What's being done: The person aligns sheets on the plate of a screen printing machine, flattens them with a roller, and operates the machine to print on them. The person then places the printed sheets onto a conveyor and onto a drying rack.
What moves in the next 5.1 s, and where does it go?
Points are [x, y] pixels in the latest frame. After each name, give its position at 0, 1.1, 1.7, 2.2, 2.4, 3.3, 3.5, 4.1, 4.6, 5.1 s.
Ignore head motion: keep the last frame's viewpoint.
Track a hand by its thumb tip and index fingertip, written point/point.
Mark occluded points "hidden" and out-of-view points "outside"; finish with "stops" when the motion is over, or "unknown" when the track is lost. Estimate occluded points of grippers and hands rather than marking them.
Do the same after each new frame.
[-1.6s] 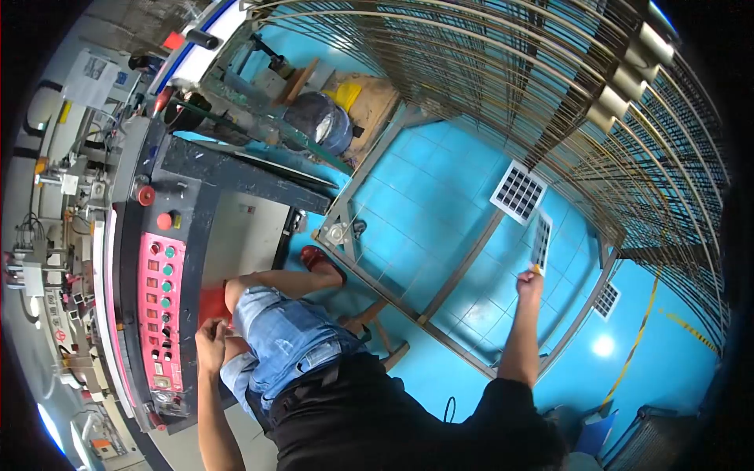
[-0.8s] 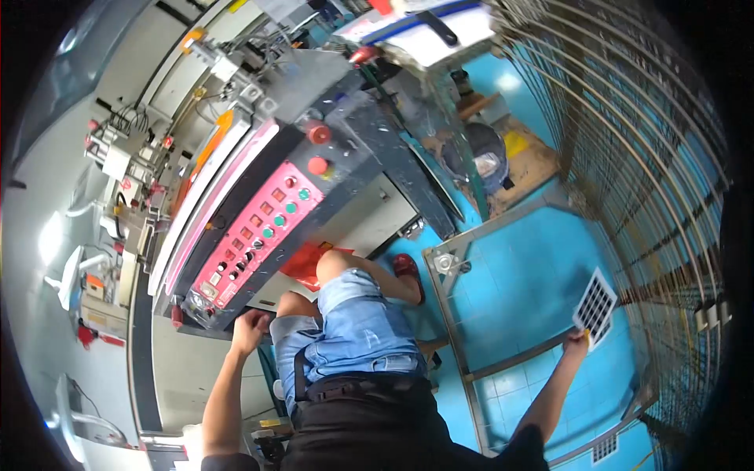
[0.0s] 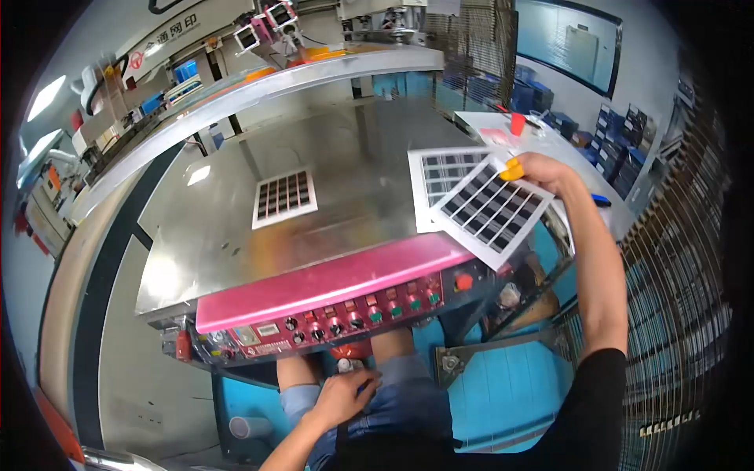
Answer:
white sheet with black grid: [284, 197] [284, 197] [291, 197] [166, 239] [77, 296] hidden hidden hidden hidden hidden
white sheet with black grid: [492, 211] [343, 271] [367, 262] [366, 258] [332, 251] [290, 189] [288, 195] [284, 191] stops
white sheet with black grid: [445, 179] [419, 172] stops
small blue blade tool: hidden hidden [241, 225] [159, 290] [95, 331] hidden hidden [248, 241] stops
left hand: [375, 384]/[375, 378] [245, 241]/[251, 251] [253, 189]/[250, 192] [145, 256]/[153, 259] [77, 323]/[81, 317] [251, 247]/[252, 218] [254, 246]/[255, 217] stops
right hand: [506, 175]/[505, 177] [382, 264]/[372, 252] [404, 249]/[398, 241] [400, 248]/[396, 243] [358, 239]/[354, 232] [314, 172]/[314, 173] [319, 175]/[323, 172] [327, 225]/[315, 212] [326, 226]/[313, 212] [320, 227]/[311, 210]

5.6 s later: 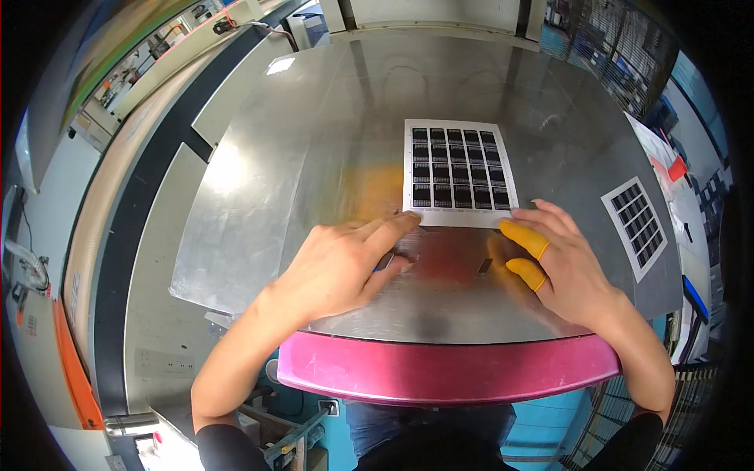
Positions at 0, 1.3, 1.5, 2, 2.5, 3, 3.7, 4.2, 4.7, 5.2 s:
white sheet with black grid: [458, 172] [460, 173] [479, 175] [508, 177] [508, 177] [508, 177] [508, 177] [508, 177] hidden hidden
white sheet with black grid: [636, 226] [636, 226] [636, 226] [658, 232] [642, 299] [626, 332] outside outside outside [587, 452]
blue roller with black handle: [695, 300] [695, 300] [695, 300] [701, 300] [695, 300] [540, 108] [631, 253] [702, 281] stops
small blue blade tool: [384, 261] [379, 263] [384, 264] [481, 332] [551, 379] [511, 402] outside outside outside outside
left hand: [400, 266]/[415, 220] [397, 266]/[412, 222] [411, 262]/[422, 221] [638, 318]/[650, 279] [600, 384]/[613, 356] [565, 420]/[579, 409] outside outside outside outside/[554, 454]
right hand: [517, 267]/[510, 228] [510, 268]/[507, 231] [521, 279]/[519, 238] [700, 287]/[704, 282] [697, 322]/[705, 311] [577, 131]/[575, 105] [674, 292]/[687, 264] [699, 308]/[704, 302] outside/[586, 452] [614, 463]/[650, 416]

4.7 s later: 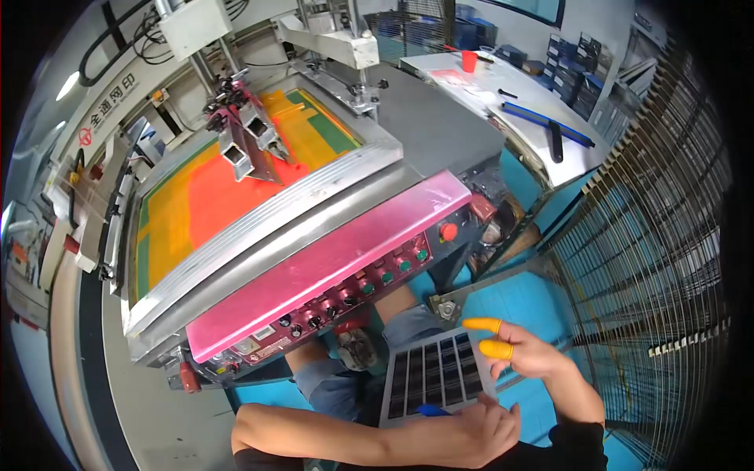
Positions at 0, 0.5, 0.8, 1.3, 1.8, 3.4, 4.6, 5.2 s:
white sheet with black grid: [436, 377] [452, 328] [374, 335] [366, 305] [360, 316] [337, 217] [262, 171] [260, 172]
small blue blade tool: [432, 411] [352, 398] [306, 385] [242, 360] hidden [102, 409] [229, 232] [226, 236]
left hand: [498, 434]/[506, 413] [377, 358]/[369, 340] [334, 355]/[329, 351] [229, 339]/[240, 346] [217, 310]/[216, 304] [90, 406]/[93, 404] [243, 229]/[236, 197] [239, 233]/[232, 201]
right hand: [483, 344]/[465, 331] [492, 320]/[504, 255] [417, 326]/[406, 311] [401, 290]/[395, 287] [383, 287]/[378, 284] [354, 212]/[349, 206] [302, 164]/[294, 155] [309, 188]/[288, 182]

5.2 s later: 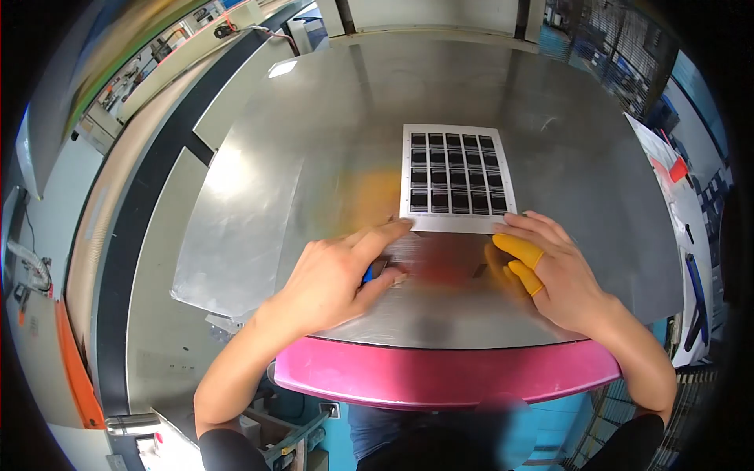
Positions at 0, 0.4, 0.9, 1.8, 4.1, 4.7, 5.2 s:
white sheet with black grid: [456, 177] [454, 178] [455, 176] [449, 178] [475, 210] stops
blue roller with black handle: [697, 298] [697, 298] [697, 298] [697, 298] [698, 279] [702, 291] [702, 291]
left hand: [394, 275]/[408, 221] [389, 275]/[403, 221] [394, 271]/[409, 221] [389, 271]/[401, 224] [433, 426]/[441, 416] [344, 425]/[341, 421] outside
right hand: [525, 271]/[505, 243] [523, 272]/[502, 245] [523, 270]/[503, 240] [510, 271]/[497, 242] [696, 301]/[698, 297] outside unknown

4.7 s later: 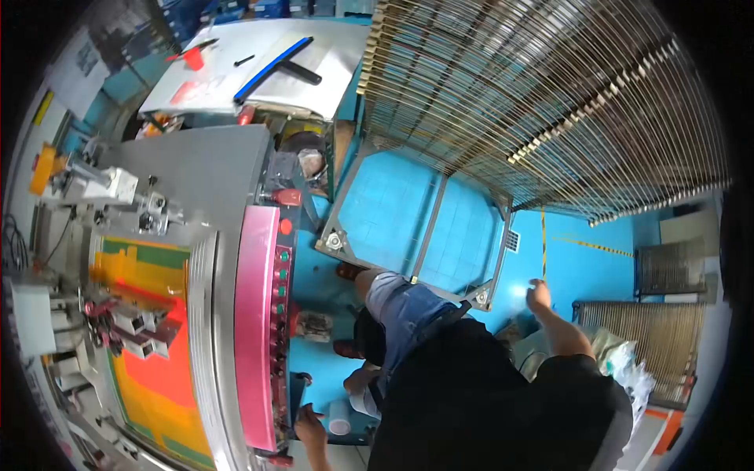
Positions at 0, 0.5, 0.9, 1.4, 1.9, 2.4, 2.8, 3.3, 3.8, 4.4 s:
wheeled metal drying rack: [518, 130] [507, 143] [511, 151] [510, 133] [521, 143] [566, 165] [348, 107] stops
left hand: [309, 408]/[312, 407] [368, 362]/[367, 364] [404, 408]/[404, 406] [427, 399]/[428, 400] [463, 393]/[463, 393] [473, 389]/[474, 392] [475, 400]/[470, 402] [536, 292]/[530, 294] [519, 257]/[518, 257] [507, 247]/[500, 239]
right hand: [528, 287]/[529, 280] [593, 106]/[602, 91] [606, 100]/[619, 85] [602, 90]/[618, 80] [611, 111]/[623, 92] [637, 176]/[650, 160] [610, 284]/[611, 280] [590, 292]/[586, 293] [536, 268]/[532, 268] [523, 248]/[525, 247]

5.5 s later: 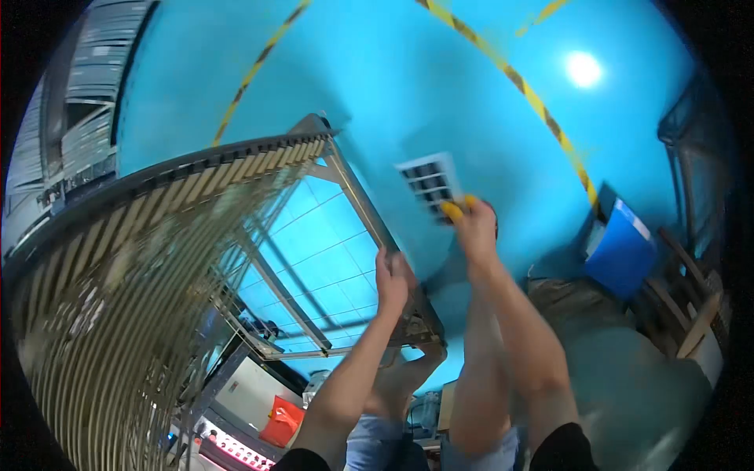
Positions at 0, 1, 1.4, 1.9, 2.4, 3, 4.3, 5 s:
white sheet with black grid: [431, 186] hidden hidden outside outside outside [200, 458] [204, 459]

